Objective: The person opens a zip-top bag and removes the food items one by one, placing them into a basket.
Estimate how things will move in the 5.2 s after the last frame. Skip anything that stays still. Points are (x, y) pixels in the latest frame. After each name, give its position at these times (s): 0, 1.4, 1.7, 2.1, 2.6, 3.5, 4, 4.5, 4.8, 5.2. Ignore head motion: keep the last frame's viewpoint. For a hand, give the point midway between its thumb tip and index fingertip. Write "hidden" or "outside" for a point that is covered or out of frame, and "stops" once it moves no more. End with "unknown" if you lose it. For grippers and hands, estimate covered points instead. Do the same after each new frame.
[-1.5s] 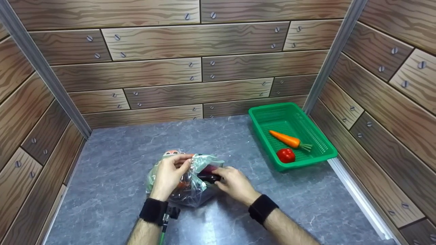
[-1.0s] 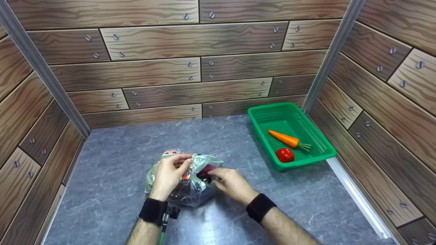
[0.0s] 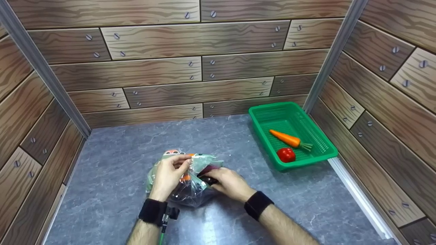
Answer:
slim dark purple eggplant: (206, 180) (223, 171) (231, 166) (241, 155) (258, 137) (287, 134) (290, 143) (287, 145) (285, 145) (294, 146)
right hand: (215, 182) (245, 171) (252, 167) (261, 158) (278, 141) (303, 140) (304, 147) (303, 151) (302, 149) (293, 143)

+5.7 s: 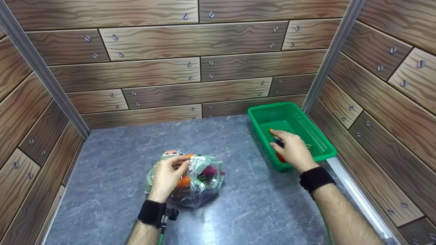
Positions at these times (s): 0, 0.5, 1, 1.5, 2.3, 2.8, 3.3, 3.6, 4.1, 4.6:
right hand: (275, 140) (260, 148) (244, 162) (231, 174) (214, 181) (210, 181) (209, 182) (209, 183) (209, 181) (215, 180)

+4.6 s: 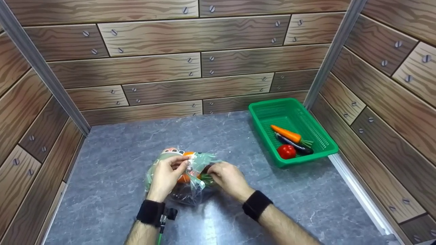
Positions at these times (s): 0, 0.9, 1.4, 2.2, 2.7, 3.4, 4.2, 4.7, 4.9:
orange carrot with green top: (185, 178) (202, 175) (203, 176) (211, 172) (219, 165) (233, 152) (259, 125) (272, 121) (276, 121)
right hand: (216, 177) (225, 185) (226, 184) (237, 170) (247, 162) (263, 151) (287, 132) (298, 131) (301, 132)

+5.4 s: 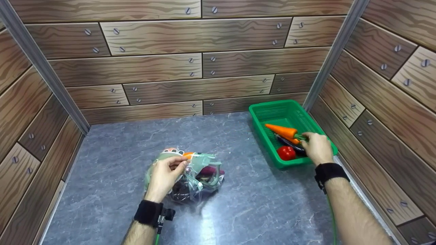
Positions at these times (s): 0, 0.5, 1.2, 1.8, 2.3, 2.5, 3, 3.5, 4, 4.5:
orange carrot with green top: (284, 131) (284, 141) (278, 141) stops
curved glossy purple eggplant: (185, 189) (185, 189) (185, 189) (185, 189) (185, 189) (185, 189) (185, 189) (185, 189) (185, 189) (196, 182)
right hand: (305, 140) (303, 148) (296, 143) (274, 140) (256, 150) (251, 155) (234, 170) (222, 179) (213, 180) (209, 184)

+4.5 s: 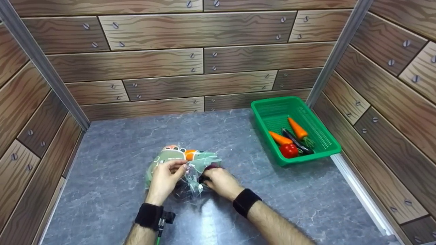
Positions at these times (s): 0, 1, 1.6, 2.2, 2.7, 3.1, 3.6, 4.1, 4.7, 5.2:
curved glossy purple eggplant: (198, 180) (202, 179) (206, 178) (211, 175) (218, 174) (223, 172) (230, 167) (242, 156) (260, 137) (277, 131)
right hand: (211, 182) (212, 182) (221, 178) (230, 176) (239, 173) (246, 171) (255, 166) (265, 156) (282, 142) (295, 137)

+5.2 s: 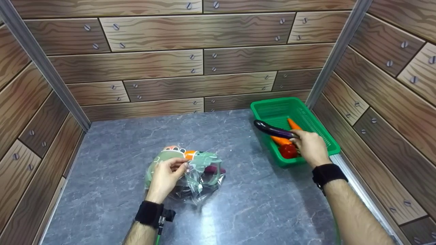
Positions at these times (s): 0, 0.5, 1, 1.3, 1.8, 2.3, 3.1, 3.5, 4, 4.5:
curved glossy purple eggplant: (275, 131) (282, 129) (290, 130) (294, 130) (299, 135) (298, 137) (289, 133) stops
right hand: (294, 138) (302, 136) (308, 137) (312, 138) (316, 144) (316, 143) (284, 132) (264, 139) (246, 151) (231, 168)

